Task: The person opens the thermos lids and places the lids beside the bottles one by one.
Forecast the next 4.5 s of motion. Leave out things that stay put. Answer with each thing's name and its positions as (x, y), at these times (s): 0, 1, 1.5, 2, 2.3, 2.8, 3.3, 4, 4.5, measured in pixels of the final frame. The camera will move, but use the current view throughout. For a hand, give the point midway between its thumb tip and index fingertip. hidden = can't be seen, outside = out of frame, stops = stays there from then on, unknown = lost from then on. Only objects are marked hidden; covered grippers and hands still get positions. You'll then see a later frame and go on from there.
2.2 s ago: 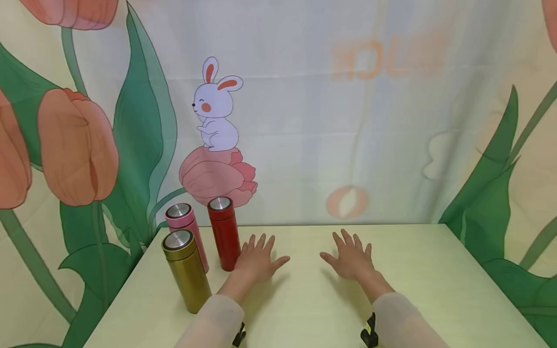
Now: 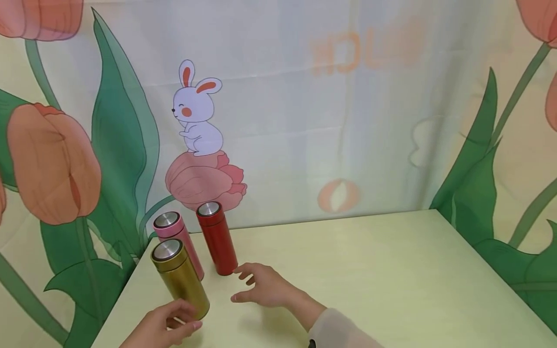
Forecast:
gold thermos bottle: (184, 284) (184, 284) (183, 284) (183, 284) (184, 282) (191, 280) (200, 275) (221, 268) (234, 264)
gold thermos lid with silver top: (168, 253) (168, 253) (169, 253) (169, 253) (169, 251) (177, 247) (189, 243) (213, 235) (227, 233)
left hand: (205, 302) (185, 275) (192, 271) (192, 269) (194, 270) (199, 268) (207, 263) (225, 257) (237, 254)
right hand: (232, 273) (205, 270) (201, 273) (200, 273) (201, 271) (204, 271) (210, 267) (227, 261) (238, 258)

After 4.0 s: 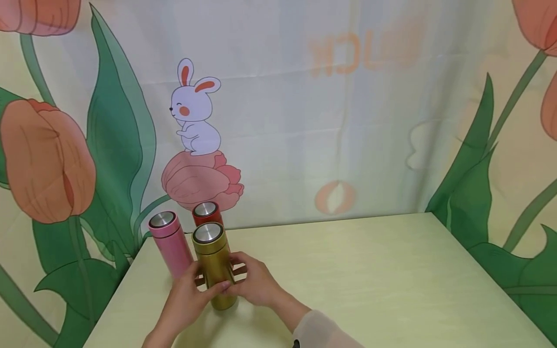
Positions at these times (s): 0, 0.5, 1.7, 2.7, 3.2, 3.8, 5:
gold thermos bottle: (217, 269) (230, 265) (261, 258) (287, 253) (296, 251) (299, 254) (298, 256)
gold thermos lid with silver top: (209, 236) (224, 234) (258, 227) (285, 220) (294, 219) (299, 223) (297, 225)
left hand: (221, 258) (233, 255) (259, 250) (280, 244) (288, 243) stops
right hand: (223, 262) (234, 259) (261, 253) (284, 248) (292, 247) stops

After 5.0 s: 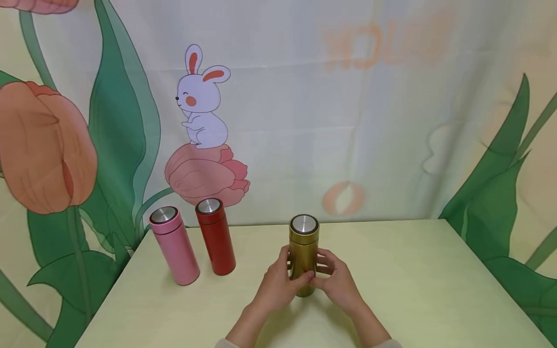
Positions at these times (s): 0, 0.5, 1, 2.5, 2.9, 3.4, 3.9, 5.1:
right hand: (299, 252) (296, 256) (296, 258) (298, 256) (299, 246) (298, 229) (290, 223) (288, 230)

